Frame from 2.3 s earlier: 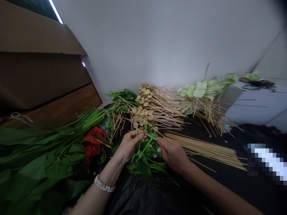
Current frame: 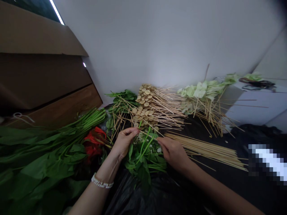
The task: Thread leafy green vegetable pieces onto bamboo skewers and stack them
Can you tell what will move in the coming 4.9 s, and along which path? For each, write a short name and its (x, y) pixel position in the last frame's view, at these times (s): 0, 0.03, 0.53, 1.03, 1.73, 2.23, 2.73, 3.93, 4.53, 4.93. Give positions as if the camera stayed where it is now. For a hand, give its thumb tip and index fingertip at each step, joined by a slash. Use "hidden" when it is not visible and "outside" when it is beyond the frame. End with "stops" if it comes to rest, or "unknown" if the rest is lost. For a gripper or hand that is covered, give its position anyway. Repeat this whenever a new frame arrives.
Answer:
bamboo skewer with leafy greens: (147, 142) (147, 142) (147, 143) (150, 147) (149, 141) (149, 141) (149, 141) (148, 142) (146, 150) (148, 141)
leafy green stem: (135, 136) (135, 136) (141, 142) (144, 147) hidden hidden hidden hidden hidden hidden
leafy green stem: hidden hidden hidden hidden (136, 135) (136, 134) (137, 134) (141, 138) hidden hidden
leafy green stem: hidden hidden hidden hidden hidden hidden hidden hidden (138, 144) (136, 131)
left hand: (141, 131)/(139, 129) (141, 131)/(139, 129) (143, 134)/(144, 134) (151, 147)/(147, 145) (139, 129)/(139, 128) (139, 130)/(138, 128) (140, 130)/(139, 129) (140, 129)/(145, 135) (152, 153)/(153, 152) (139, 129)/(139, 126)
right hand: (160, 143)/(155, 143) (160, 143)/(155, 143) (159, 143)/(155, 144) (162, 145)/(161, 151) (161, 141)/(158, 143) (161, 141)/(156, 142) (161, 141)/(156, 142) (161, 141)/(158, 146) (159, 148)/(155, 149) (161, 142)/(157, 144)

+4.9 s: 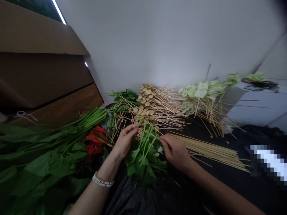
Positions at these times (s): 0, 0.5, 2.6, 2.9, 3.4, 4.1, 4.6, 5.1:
bamboo skewer with leafy greens: (148, 140) (148, 140) (148, 148) (148, 143) (147, 140) stops
leafy green stem: hidden hidden hidden (134, 137) (137, 130) stops
left hand: (140, 129)/(140, 125) (140, 130)/(141, 127) (151, 146)/(149, 141) (145, 134)/(145, 131) (139, 128)/(138, 126) stops
right hand: (162, 141)/(158, 143) (161, 141)/(158, 142) (163, 148)/(157, 146) (163, 144)/(158, 144) (161, 141)/(158, 143) stops

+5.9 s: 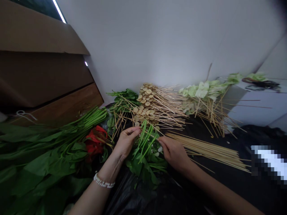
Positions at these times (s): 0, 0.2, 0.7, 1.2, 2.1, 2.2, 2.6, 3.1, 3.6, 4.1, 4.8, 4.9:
bamboo skewer with leafy greens: (146, 140) (146, 141) (146, 140) (134, 132) (132, 50) (130, 52) (120, 75) (125, 93) stops
bamboo skewer: hidden hidden hidden hidden hidden hidden hidden hidden hidden (178, 138) (160, 132) (153, 139)
leafy green stem: hidden hidden hidden hidden hidden hidden hidden hidden hidden (163, 164) (141, 130) (127, 124)
left hand: (141, 131)/(140, 128) (143, 131)/(141, 129) (152, 143)/(152, 137) (139, 128)/(136, 122) (137, 127)/(148, 131) (138, 127)/(148, 131) (141, 130)/(150, 133) (144, 131)/(151, 134) (157, 150)/(156, 151) (162, 170)/(161, 167) (144, 132)/(145, 132) (129, 126)/(129, 126)
right hand: (161, 142)/(157, 144) (161, 142)/(157, 144) (161, 142)/(157, 143) (171, 136)/(167, 137) (155, 86)/(151, 85) (147, 87)/(143, 87) (132, 91)/(131, 92) (138, 99)/(135, 100) (175, 136)/(171, 139) (183, 138)/(183, 141) (171, 138)/(165, 136) (167, 144)/(160, 140)

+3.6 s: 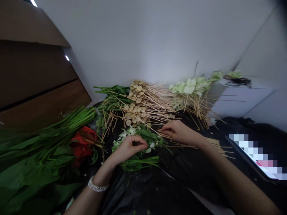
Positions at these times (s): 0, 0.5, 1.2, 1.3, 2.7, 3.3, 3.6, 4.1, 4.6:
bamboo skewer: hidden (168, 133) (151, 129) (144, 136) (158, 128) (147, 148) (149, 142) (146, 132) (145, 130)
leafy green stem: hidden (155, 159) (132, 128) (117, 123) (135, 128) (133, 156) (135, 154) (128, 144) (127, 145)
left hand: (149, 147)/(148, 147) (154, 165)/(153, 163) (135, 130)/(136, 129) (119, 125)/(119, 125) (126, 127)/(122, 117) (143, 139)/(147, 144) (143, 140)/(145, 141) (131, 128)/(131, 124) (133, 129)/(132, 126)
right hand: (165, 132)/(162, 135) (173, 133)/(174, 135) (161, 134)/(156, 132) (158, 140)/(151, 137) (166, 126)/(163, 126) (157, 139)/(153, 135) (154, 139)/(153, 130) (157, 134)/(155, 129) (160, 134)/(153, 130)

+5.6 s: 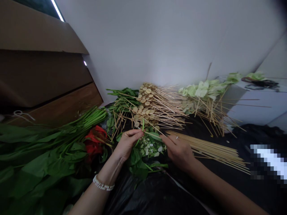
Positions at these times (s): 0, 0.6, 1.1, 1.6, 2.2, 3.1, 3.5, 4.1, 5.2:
bamboo skewer: (154, 136) (154, 139) (171, 136) (170, 136) (154, 137) (153, 135) (153, 136) (153, 138) (162, 142)
leafy green stem: (137, 148) (140, 149) (160, 151) (155, 149) (144, 151) (144, 146) (145, 146) (145, 144) (155, 154)
leafy green stem: hidden hidden hidden hidden (137, 143) (137, 150) (138, 150) (139, 151) (145, 164)
leafy green stem: hidden hidden hidden hidden hidden hidden hidden (155, 166) (151, 172)
left hand: (145, 134)/(143, 131) (149, 138)/(148, 136) (149, 143)/(150, 145) unknown
right hand: (168, 142)/(160, 137) (166, 145)/(158, 140) (182, 131)/(176, 132) (179, 134)/(174, 134) (169, 142)/(162, 138) (167, 143)/(160, 137) (167, 144)/(159, 138) (165, 145)/(158, 140) (173, 145)/(165, 144)

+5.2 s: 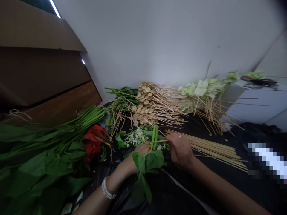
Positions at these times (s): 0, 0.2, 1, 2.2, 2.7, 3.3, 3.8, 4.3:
bamboo skewer: (161, 141) (161, 141) (154, 134) (154, 134) (153, 135) (157, 134) (175, 120) (170, 127)
leafy green stem: (154, 152) (154, 152) (146, 141) (146, 141) (145, 142) (148, 140) (166, 124) (162, 128)
leafy green stem: (143, 162) (144, 162) (140, 145) (141, 145) (141, 146) (142, 145) (156, 129) (152, 130)
leafy green stem: (150, 170) (144, 176) (134, 154) (135, 154) (135, 154) (135, 154) (149, 141) (143, 142)
left hand: (163, 167)/(163, 165) (161, 161)/(159, 159) (140, 130)/(139, 128) (141, 130)/(140, 128) (144, 132)/(143, 131) (138, 126)/(144, 130) unknown
right hand: (171, 143)/(164, 142) (171, 143)/(165, 142) (166, 140)/(159, 136) (165, 141)/(158, 136) (164, 142)/(157, 138) (167, 139)/(160, 138) (181, 127)/(176, 126) (177, 129)/(172, 129)

